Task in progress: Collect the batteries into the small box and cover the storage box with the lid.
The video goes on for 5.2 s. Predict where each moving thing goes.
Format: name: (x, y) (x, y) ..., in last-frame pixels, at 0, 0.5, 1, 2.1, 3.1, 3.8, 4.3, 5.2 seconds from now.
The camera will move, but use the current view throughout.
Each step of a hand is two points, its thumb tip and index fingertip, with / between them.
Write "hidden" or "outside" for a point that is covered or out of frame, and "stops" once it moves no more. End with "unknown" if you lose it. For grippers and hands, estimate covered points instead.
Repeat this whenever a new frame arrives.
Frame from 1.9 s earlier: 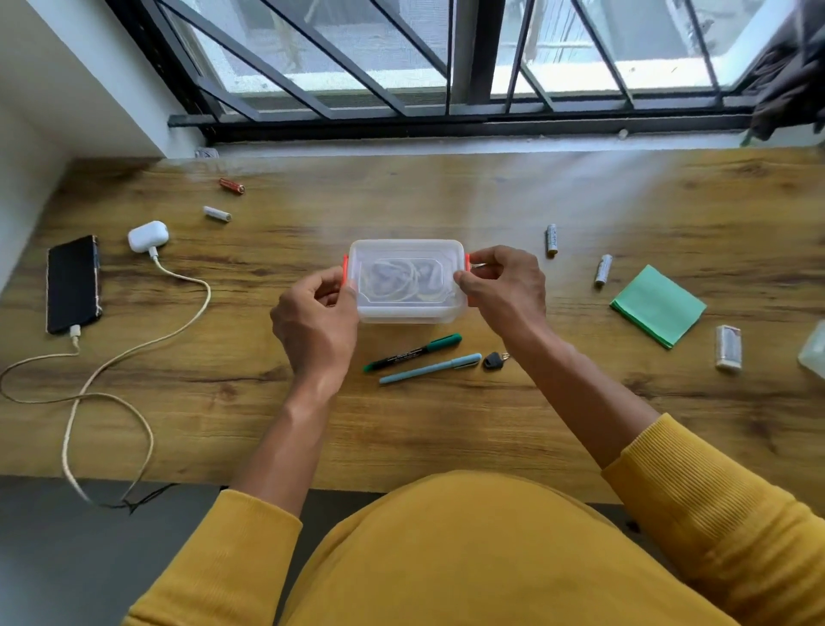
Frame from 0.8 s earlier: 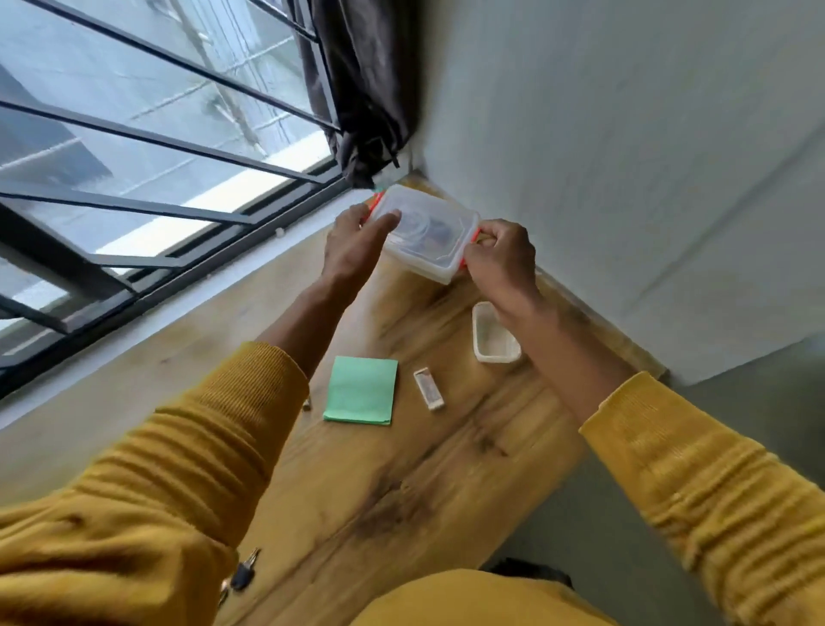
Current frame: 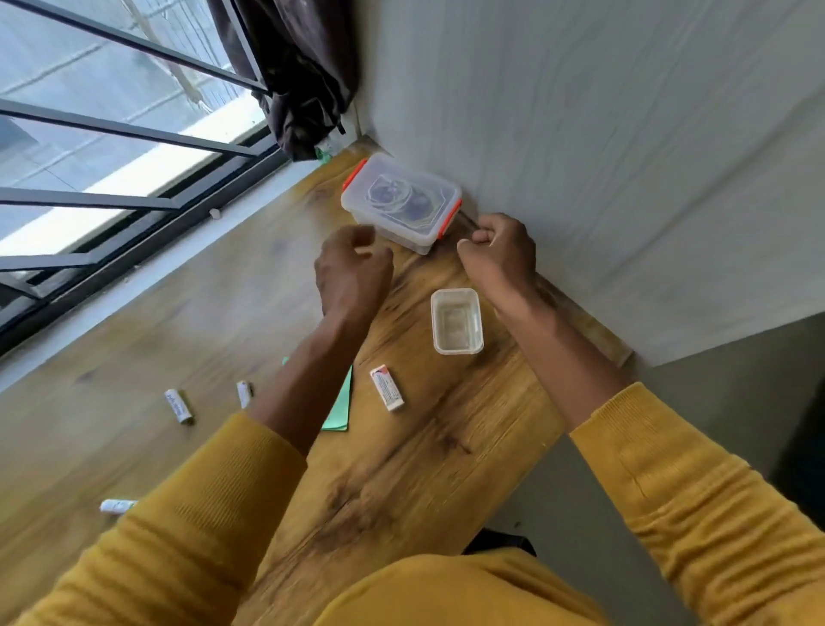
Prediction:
small clear plastic box: (456, 321) (452, 319) (330, 374) (66, 592) hidden hidden hidden hidden
white battery: (117, 506) (117, 506) (117, 506) hidden outside (36, 587) (33, 566) (71, 555)
white battery: (178, 405) (178, 405) (178, 405) (178, 405) (178, 405) (174, 406) outside (88, 531)
white battery: (245, 394) (245, 394) (245, 394) (245, 394) (245, 394) (245, 394) (245, 394) (214, 407)
left hand: (384, 248)/(370, 227) (435, 328)/(431, 316) (296, 409)/(293, 397) outside outside outside/(37, 549) outside/(42, 530) outside/(72, 515)
right hand: (466, 243)/(480, 222) (479, 330)/(477, 303) (354, 366)/(342, 349) (85, 550)/(69, 542) outside (169, 419)/(172, 403) outside (202, 415)/(209, 408)

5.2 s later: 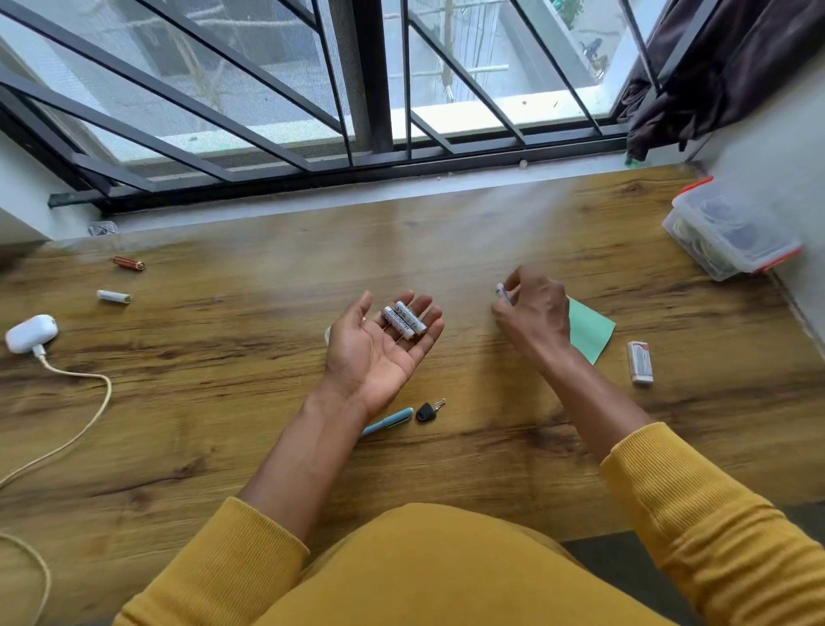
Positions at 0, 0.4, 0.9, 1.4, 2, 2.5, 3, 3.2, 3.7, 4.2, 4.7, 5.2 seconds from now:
white battery: (398, 323) (413, 331) (433, 343) (454, 350) (291, 397) (113, 434) (84, 405) (84, 402) (92, 390) (76, 398) (86, 399) (96, 399)
white battery: (410, 316) (423, 324) (441, 334) (462, 342) (291, 387) (98, 425) (69, 393) (71, 390) (78, 377) hidden hidden hidden
white battery: (503, 293) (387, 331) (451, 326) (474, 335) (301, 375) (111, 408) (80, 380) (81, 378) (88, 366) (66, 370) (76, 371) (86, 371)
red battery: (128, 263) (128, 263) (128, 263) (128, 263) (128, 263) (128, 263) (128, 263) (128, 263) (102, 265) (75, 387) (95, 387) (112, 387)
left hand: (374, 295)/(415, 299) (362, 291)/(421, 299) (428, 313)/(462, 304) (454, 331)/(485, 320) (264, 371)/(315, 353) (53, 419)/(131, 382) (39, 389)/(101, 359) (41, 387)/(102, 358) (41, 376)/(105, 347) (32, 387)/(98, 354) (63, 383)/(94, 357) (80, 374)/(107, 350)
right hand: (502, 292)/(508, 290) (382, 329)/(396, 327) (604, 336)/(609, 324) (576, 351)/(577, 333) (359, 332)/(354, 319) (133, 309)/(132, 301) (104, 292)/(117, 281) (101, 272)/(113, 264) (88, 270)/(92, 266) (64, 397)/(57, 385) (64, 401)/(69, 403) (114, 295)/(119, 284)

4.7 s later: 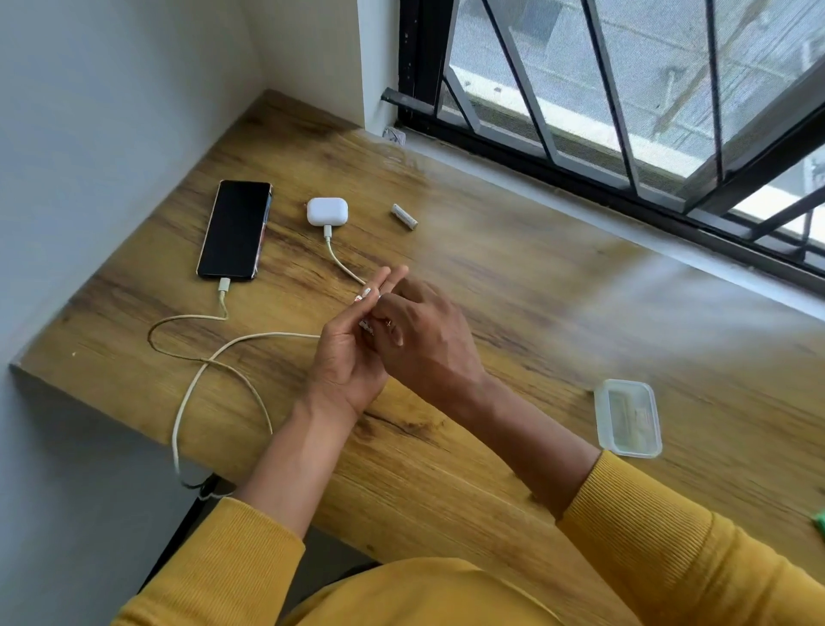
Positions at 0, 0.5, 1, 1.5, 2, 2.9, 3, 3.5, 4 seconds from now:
white battery: (371, 312) (375, 316) (386, 315) (443, 341) (490, 362) hidden hidden hidden hidden
red battery: (376, 303) (375, 305) (387, 305) (447, 326) (502, 341) (598, 417) (602, 420) hidden hidden
white battery: (405, 216) (401, 213) (415, 217) (471, 318) (523, 327) hidden hidden hidden hidden
left hand: (377, 294)/(392, 276) (382, 289)/(397, 273) (397, 282)/(415, 268) (462, 311)/(474, 290) (516, 333)/(529, 314) (627, 406)/(654, 405) (642, 415)/(653, 406) (653, 417)/(655, 411) (634, 412)/(632, 405)
right hand: (378, 315)/(380, 319) (412, 219)/(416, 210) (421, 225)/(427, 228) (482, 338)/(490, 342) (518, 384)/(537, 386) (645, 418)/(636, 392) (653, 425)/(645, 401) (707, 431)/(696, 415) (608, 440)/(655, 406)

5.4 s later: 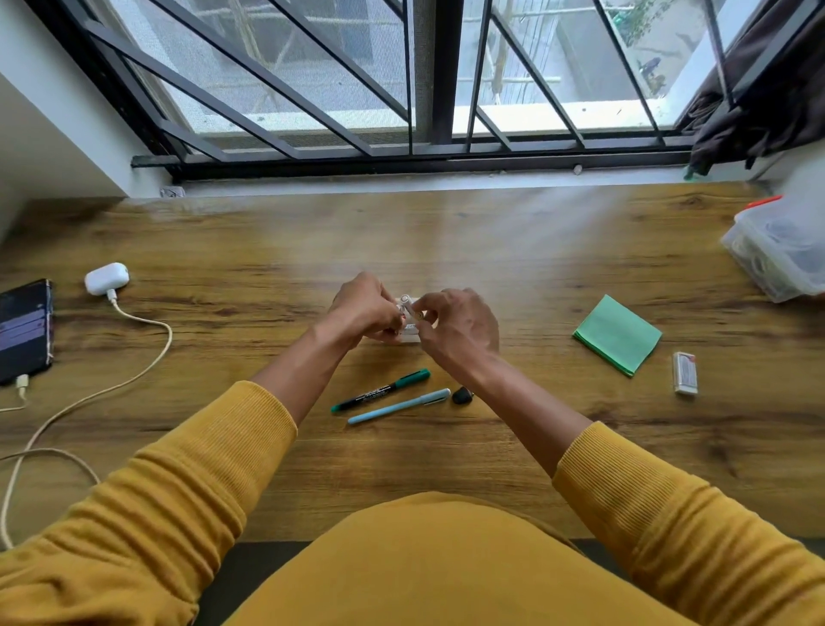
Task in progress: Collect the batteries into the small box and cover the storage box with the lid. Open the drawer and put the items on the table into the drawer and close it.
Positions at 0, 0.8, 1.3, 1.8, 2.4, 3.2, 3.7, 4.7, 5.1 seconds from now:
small clear plastic box: (409, 323) (408, 322) (403, 321) (402, 317) (414, 317) (556, 442) (556, 453) stops
red battery: hidden (402, 325) (402, 325) (402, 325) (409, 325) (551, 451) (558, 467) stops
wooden drawer: hidden hidden hidden hidden hidden hidden hidden (648, 515) (610, 505)
left hand: (401, 330)/(400, 321) (392, 314)/(397, 293) (392, 294)/(397, 280) (379, 300)/(384, 283) (379, 312)/(385, 306) (527, 437)/(523, 425) (514, 472)/(505, 446) (507, 544)/(545, 517) (499, 530)/(537, 499)
right hand: (419, 308)/(414, 302) (415, 298)/(415, 293) (411, 282)/(415, 278) (429, 307)/(423, 294) (446, 315)/(448, 303) (594, 429)/(590, 417) (632, 474)/(626, 457) (681, 534)/(645, 522) (665, 516)/(620, 498)

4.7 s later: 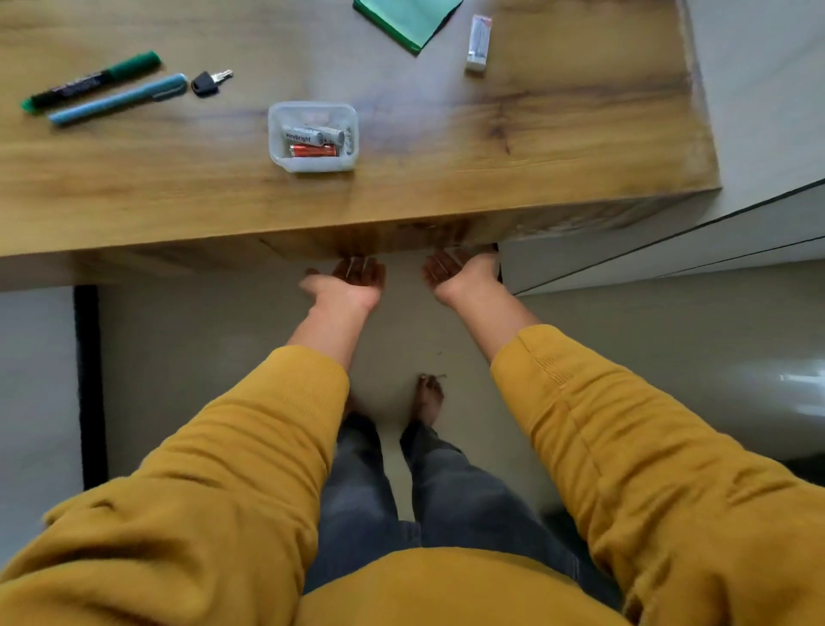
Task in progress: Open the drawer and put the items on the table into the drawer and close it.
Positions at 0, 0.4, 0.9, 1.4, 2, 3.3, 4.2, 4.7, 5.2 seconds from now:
wooden drawer: (451, 232) (419, 232) (425, 228) (403, 248) (413, 269) (412, 304) (415, 358) (417, 373) (407, 396)
left hand: (309, 271)/(352, 247) (299, 259)/(348, 234) (305, 254)/(353, 238) (305, 302)/(355, 288) (313, 373)/(357, 369) (407, 384)/(386, 401) (431, 515)/(410, 488) (418, 538)/(410, 516) (353, 402)/(358, 395)
right hand: (484, 249)/(452, 243) (475, 238)/(439, 232) (470, 236)/(437, 231) (476, 280)/(442, 275) (485, 349)/(448, 343) (428, 383)/(443, 391) (432, 508)/(446, 488) (431, 533)/(447, 522) (405, 418)/(411, 432)

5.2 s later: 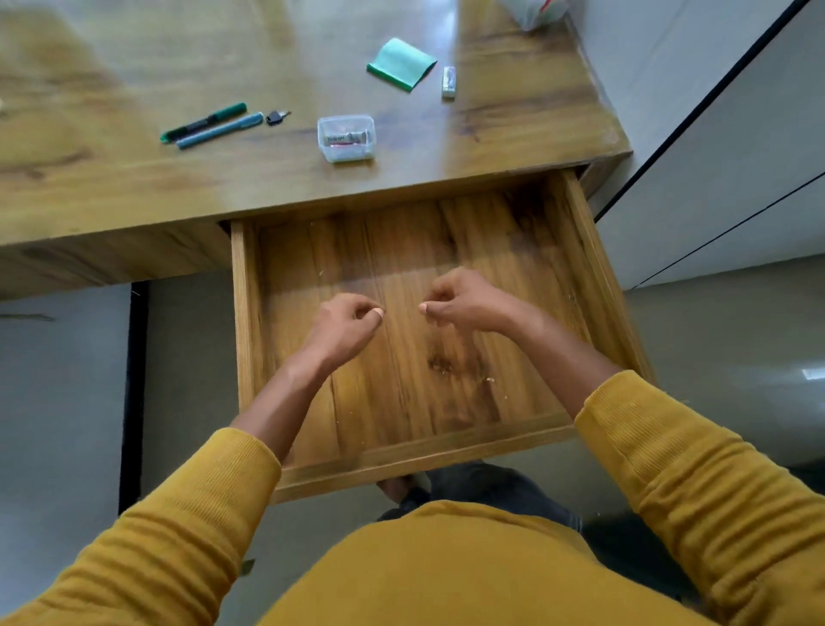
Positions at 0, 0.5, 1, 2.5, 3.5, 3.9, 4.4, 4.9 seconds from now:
small clear plastic box: (347, 137) (347, 137) (344, 138) (400, 241) stops
red battery: (343, 145) (343, 145) (344, 143) (400, 248) stops
green and black marker: (204, 124) (204, 124) (204, 124) (204, 124) (204, 124) (215, 114) (199, 108) (248, 176)
light blue pen: (220, 130) (220, 130) (220, 130) (220, 130) (220, 130) (226, 120) (223, 122) (301, 178)
left hand: (380, 306)/(383, 310) (320, 137)/(312, 132) (319, 128)/(319, 126) (382, 244)/(378, 236) (212, 127)/(215, 128) (188, 94)/(191, 91) (185, 104)/(182, 103) (241, 180)/(239, 178)
right hand: (420, 305)/(425, 316) (385, 130)/(390, 124) (376, 128)/(375, 126) (422, 237)/(420, 229) (262, 112)/(256, 105) (243, 93)/(239, 92) (245, 101)/(240, 106) (314, 150)/(313, 146)

